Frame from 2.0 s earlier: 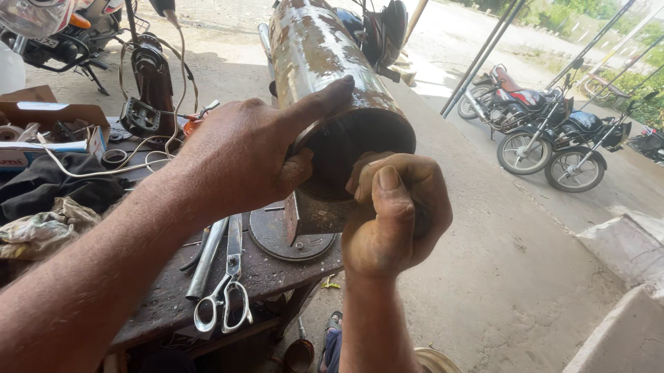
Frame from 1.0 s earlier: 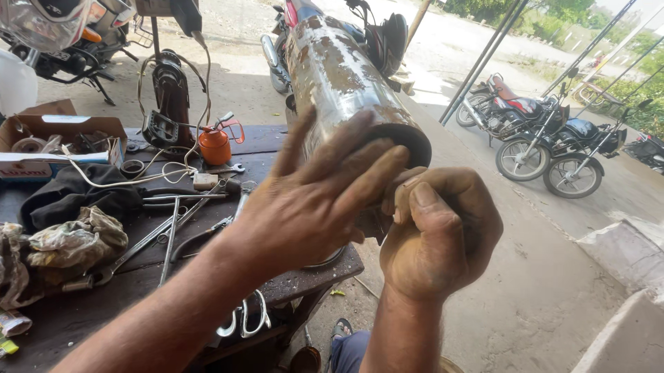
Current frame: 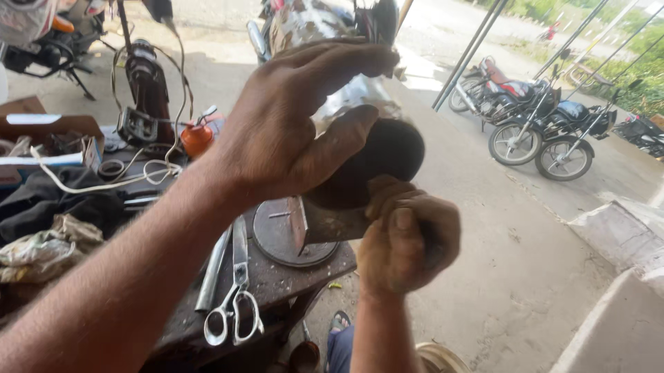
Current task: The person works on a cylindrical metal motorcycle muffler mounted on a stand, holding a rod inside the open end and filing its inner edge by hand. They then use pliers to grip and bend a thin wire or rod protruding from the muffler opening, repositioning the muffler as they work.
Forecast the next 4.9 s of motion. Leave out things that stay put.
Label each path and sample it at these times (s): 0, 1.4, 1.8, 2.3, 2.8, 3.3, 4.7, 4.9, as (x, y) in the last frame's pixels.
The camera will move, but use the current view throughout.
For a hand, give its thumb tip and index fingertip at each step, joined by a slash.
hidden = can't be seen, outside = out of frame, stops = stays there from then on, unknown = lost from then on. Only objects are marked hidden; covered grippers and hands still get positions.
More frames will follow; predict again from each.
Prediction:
long flat metal tool with dark handle: (427, 236) (422, 219) (390, 237) (402, 233) (456, 243) (423, 248) (463, 278) (480, 286)
left hand: (363, 114)/(379, 59) (436, 85)/(407, 129) (424, 89)/(402, 130) (428, 82)/(421, 99) (420, 102)/(416, 96) (419, 102)/(411, 98) (405, 158)/(398, 162) (357, 167)/(362, 162)
right hand: (410, 215)/(406, 212) (395, 187)/(389, 176) (367, 212)/(360, 206) (394, 248)/(389, 245) (502, 361)/(495, 370) (465, 343)/(454, 366) outside outside

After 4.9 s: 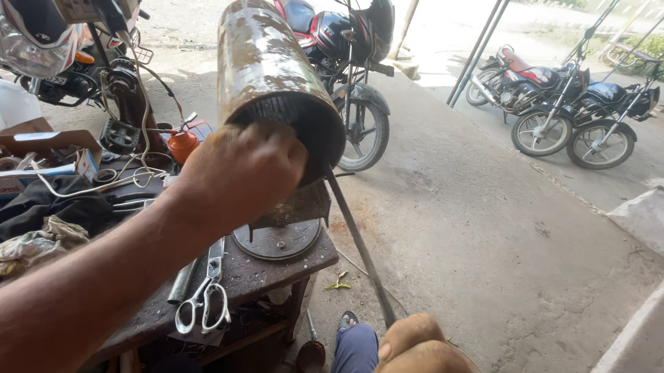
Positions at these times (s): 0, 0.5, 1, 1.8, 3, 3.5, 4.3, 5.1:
long flat metal tool with dark handle: (363, 252) (378, 274) (379, 267) (297, 187) (288, 194) (306, 188) (319, 262) (298, 175)
thin metal strip: hidden hidden (284, 249) (117, 213) hidden hidden hidden hidden
left hand: (281, 152)/(285, 147) (280, 141)/(276, 144) (280, 286)/(253, 298) (173, 215)/(166, 233) (313, 89)/(315, 79) (236, 131)/(268, 72) (256, 128)/(282, 70) (285, 182)/(282, 115)
right hand: (383, 367)/outside outside outside (303, 237)/(304, 226) (311, 227)/(306, 220) (324, 253)/(322, 231) (312, 294)/(319, 256) (345, 246)/(344, 226)

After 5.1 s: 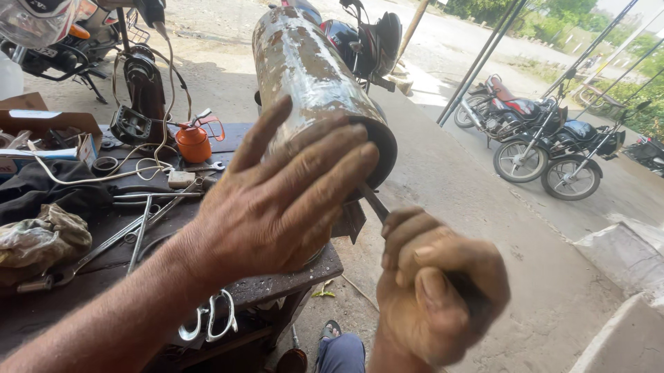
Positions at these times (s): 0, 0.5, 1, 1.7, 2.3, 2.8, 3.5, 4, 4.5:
long flat metal tool with dark handle: (378, 205) (368, 204) (357, 218) (342, 242) (391, 248) (403, 259) (372, 270) (401, 256) (406, 249)
thin metal strip: hidden hidden hidden hidden hidden hidden (301, 214) (151, 204) hidden
left hand: (337, 203)/(366, 144) (337, 208)/(352, 157) (344, 215)/(350, 175) (321, 213)/(343, 182) (296, 181)/(267, 106) (289, 172)/(295, 102) (314, 232)/(298, 230) (174, 224)/(165, 226) (239, 185)/(219, 152)
right hand: (429, 283)/(422, 261) (406, 260)/(397, 243) (382, 288)/(380, 277) (335, 308)/(344, 316) (426, 361)/(433, 355) outside/(477, 364) outside outside outside

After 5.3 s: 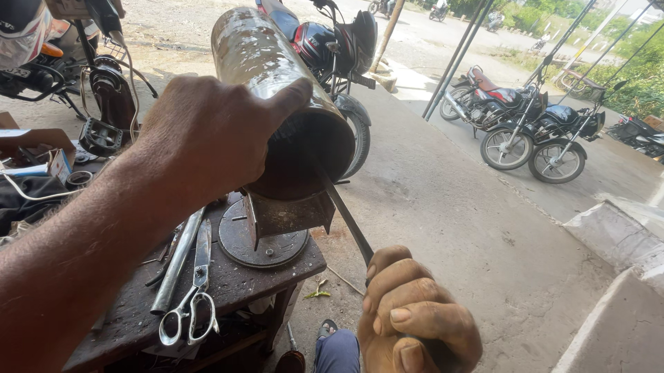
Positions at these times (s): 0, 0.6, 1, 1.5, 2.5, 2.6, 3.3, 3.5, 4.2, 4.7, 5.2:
long flat metal tool with dark handle: (351, 223) (351, 224) (348, 223) (354, 221) (345, 219) (341, 212) (316, 195) (317, 192) (313, 202) (356, 238) (322, 279)
left hand: (256, 129)/(299, 83) (250, 151)/(283, 82) (254, 152)/(287, 82) (253, 151)/(286, 79) (255, 156)/(287, 81) (256, 157)/(286, 83) (254, 159)/(287, 84) (251, 159)/(284, 84) (253, 158)/(291, 89) (285, 198)/(308, 150) (289, 217)/(298, 171)
right hand: (414, 337)/(398, 318) (405, 344)/(398, 322) (392, 328)/(386, 314) (386, 320)/(414, 292) (401, 319)/(409, 286) (396, 304)/(400, 274) (345, 247)/(348, 229) (348, 236)/(352, 220) (310, 232)/(309, 227) (322, 210)/(317, 200) (291, 267)/(290, 253)

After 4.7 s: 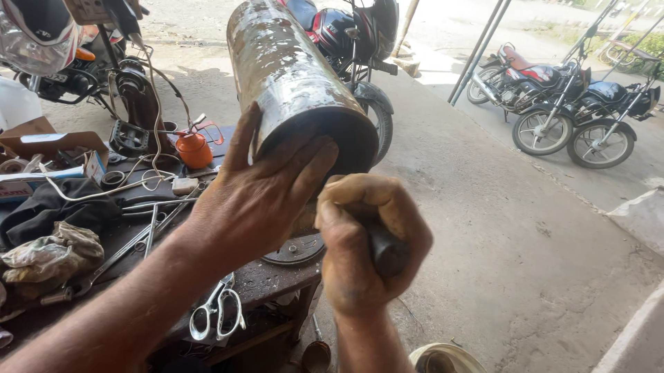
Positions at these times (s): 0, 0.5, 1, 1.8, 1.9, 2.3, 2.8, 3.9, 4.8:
long flat metal tool with dark handle: (379, 243) (343, 287) (349, 299) (315, 223) (313, 225) (309, 222) (347, 206) (310, 205) (333, 203)
left hand: (305, 196)/(327, 146) (309, 216)/(316, 169) (279, 243)/(315, 174) (318, 234)/(315, 185) (312, 229)/(313, 189) (296, 239)/(302, 185) (285, 252)/(275, 203) (373, 308)/(371, 268) unknown
right hand: (341, 214)/(336, 202) (310, 275)/(309, 259) (325, 296)/(317, 266) (299, 278)/(303, 283) (289, 281)/(298, 290) (274, 273)/(285, 281) (370, 282)/(374, 274) (244, 296)/(255, 281) (151, 199)/(152, 185)

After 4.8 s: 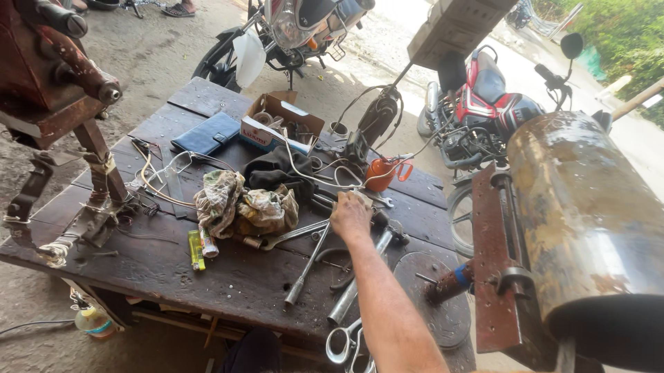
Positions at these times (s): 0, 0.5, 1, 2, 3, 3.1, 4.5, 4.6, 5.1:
long flat metal tool with dark handle: (579, 372) (565, 363) (574, 366) outside outside outside outside outside outside
dark-handled pliers: (327, 201) (357, 200) (415, 221) outside outside outside outside outside outside
right hand: (332, 204)/(338, 191) (349, 197)/(355, 191) (385, 226)/(398, 213) outside outside outside outside outside outside

